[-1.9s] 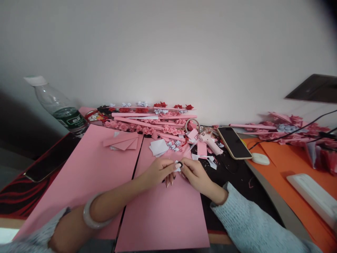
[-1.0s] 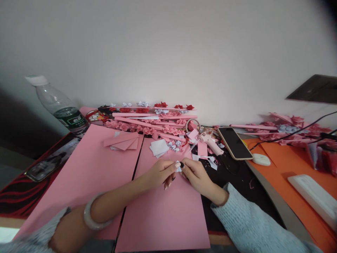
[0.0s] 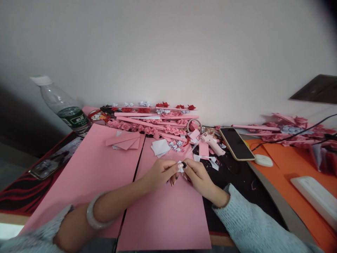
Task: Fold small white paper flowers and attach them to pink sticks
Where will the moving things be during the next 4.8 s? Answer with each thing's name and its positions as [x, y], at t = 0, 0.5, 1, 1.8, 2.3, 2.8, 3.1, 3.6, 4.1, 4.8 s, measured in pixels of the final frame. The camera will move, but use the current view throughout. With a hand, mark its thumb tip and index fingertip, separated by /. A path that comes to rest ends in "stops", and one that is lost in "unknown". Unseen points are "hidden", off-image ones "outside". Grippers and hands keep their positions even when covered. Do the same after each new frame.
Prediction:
small folded white paper flower: [181, 167] [180, 168] [181, 165] [181, 164] [180, 161] [178, 160] [179, 160] [179, 161] [180, 162] [180, 163]
left hand: [181, 165]/[176, 177] [181, 165]/[177, 179] [183, 166]/[178, 174] [181, 163]/[181, 171] [182, 160]/[182, 165] [181, 160]/[182, 163] [181, 160]/[182, 163] [182, 160]/[181, 164] stops
right hand: [183, 164]/[185, 176] [182, 165]/[185, 176] [184, 163]/[187, 175] [184, 161]/[189, 173] [187, 160]/[185, 161] [184, 162]/[184, 162] [185, 162]/[186, 164] stops

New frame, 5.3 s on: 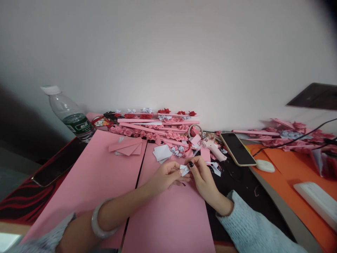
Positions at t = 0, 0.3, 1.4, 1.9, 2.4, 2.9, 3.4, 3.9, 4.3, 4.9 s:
right hand: [191, 164]/[189, 167] [187, 165]/[189, 170] [186, 164]/[190, 170] [187, 164]/[190, 171] [186, 165]/[190, 171] [184, 167]/[189, 173] [185, 165]/[189, 172] [185, 167]/[193, 179] [185, 166]/[192, 178] [186, 166]/[190, 176]

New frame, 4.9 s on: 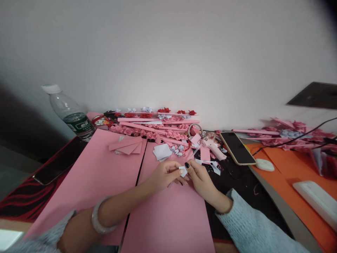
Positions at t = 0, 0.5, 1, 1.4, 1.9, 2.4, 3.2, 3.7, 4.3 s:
small folded white paper flower: [183, 171] [183, 172] [185, 171] [183, 172] [181, 166] [182, 167] [182, 166] stops
left hand: [186, 170]/[185, 175] [186, 171]/[186, 176] [187, 171]/[188, 176] [185, 170]/[185, 174] [183, 165]/[181, 165] [183, 166]/[182, 166] [184, 167]/[182, 164] stops
right hand: [186, 165]/[190, 175] [186, 165]/[190, 172] [188, 163]/[192, 170] [187, 164]/[190, 170] [186, 164]/[187, 166] [186, 165]/[189, 169] [188, 166]/[188, 170] [187, 167]/[187, 171] [186, 167]/[185, 170]

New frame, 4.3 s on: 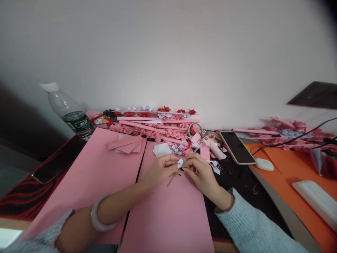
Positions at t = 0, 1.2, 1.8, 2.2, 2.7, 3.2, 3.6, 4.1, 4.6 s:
small folded white paper flower: [181, 163] [182, 166] [183, 171] [181, 175] [181, 168] [179, 167] stops
left hand: [182, 165]/[181, 161] [184, 167]/[183, 162] [185, 173]/[183, 164] [184, 179]/[183, 166] [185, 172]/[181, 165] [184, 169]/[178, 172] [182, 165]/[177, 170] [182, 166]/[177, 169] [184, 169]/[177, 172]
right hand: [186, 166]/[185, 169] [186, 164]/[186, 172] [184, 167]/[188, 177] [181, 171]/[184, 182] [185, 166]/[189, 172] [191, 163]/[188, 169] [190, 164]/[182, 164] [189, 165]/[181, 164] [189, 166]/[189, 177]

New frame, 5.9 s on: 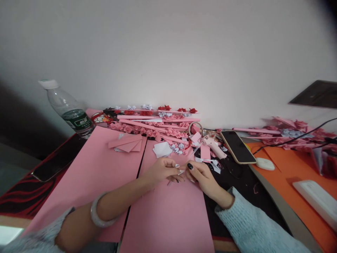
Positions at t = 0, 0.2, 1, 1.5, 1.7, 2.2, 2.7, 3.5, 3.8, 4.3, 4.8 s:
small folded white paper flower: [178, 167] [178, 165] [180, 174] [183, 172] [180, 168] [184, 168] [181, 163] [184, 162] [181, 165] stops
left hand: [184, 169]/[177, 171] [184, 169]/[180, 171] [187, 178]/[182, 181] [186, 175]/[178, 181] [180, 171]/[172, 177] [181, 175]/[179, 177] [181, 164]/[184, 167] [179, 163]/[183, 161] [178, 164]/[181, 165] stops
right hand: [189, 165]/[181, 174] [191, 163]/[184, 174] [182, 170]/[186, 180] [186, 166]/[188, 172] [189, 165]/[189, 172] [186, 167]/[187, 174] [187, 165]/[188, 175] [189, 162]/[189, 166] [186, 164]/[186, 168] [190, 161]/[186, 157] [187, 163]/[185, 164]

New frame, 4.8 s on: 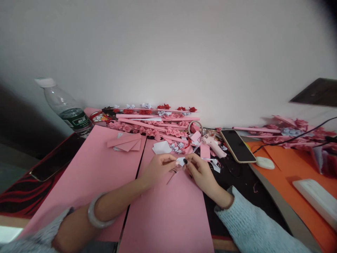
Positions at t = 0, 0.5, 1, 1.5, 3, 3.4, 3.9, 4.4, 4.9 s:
left hand: [178, 162]/[180, 164] [178, 162]/[181, 164] [176, 162]/[182, 157] [178, 165]/[181, 168] [177, 168]/[171, 178] [177, 167]/[171, 176] [178, 167]/[171, 177] [180, 164]/[179, 173] [183, 164]/[183, 170]

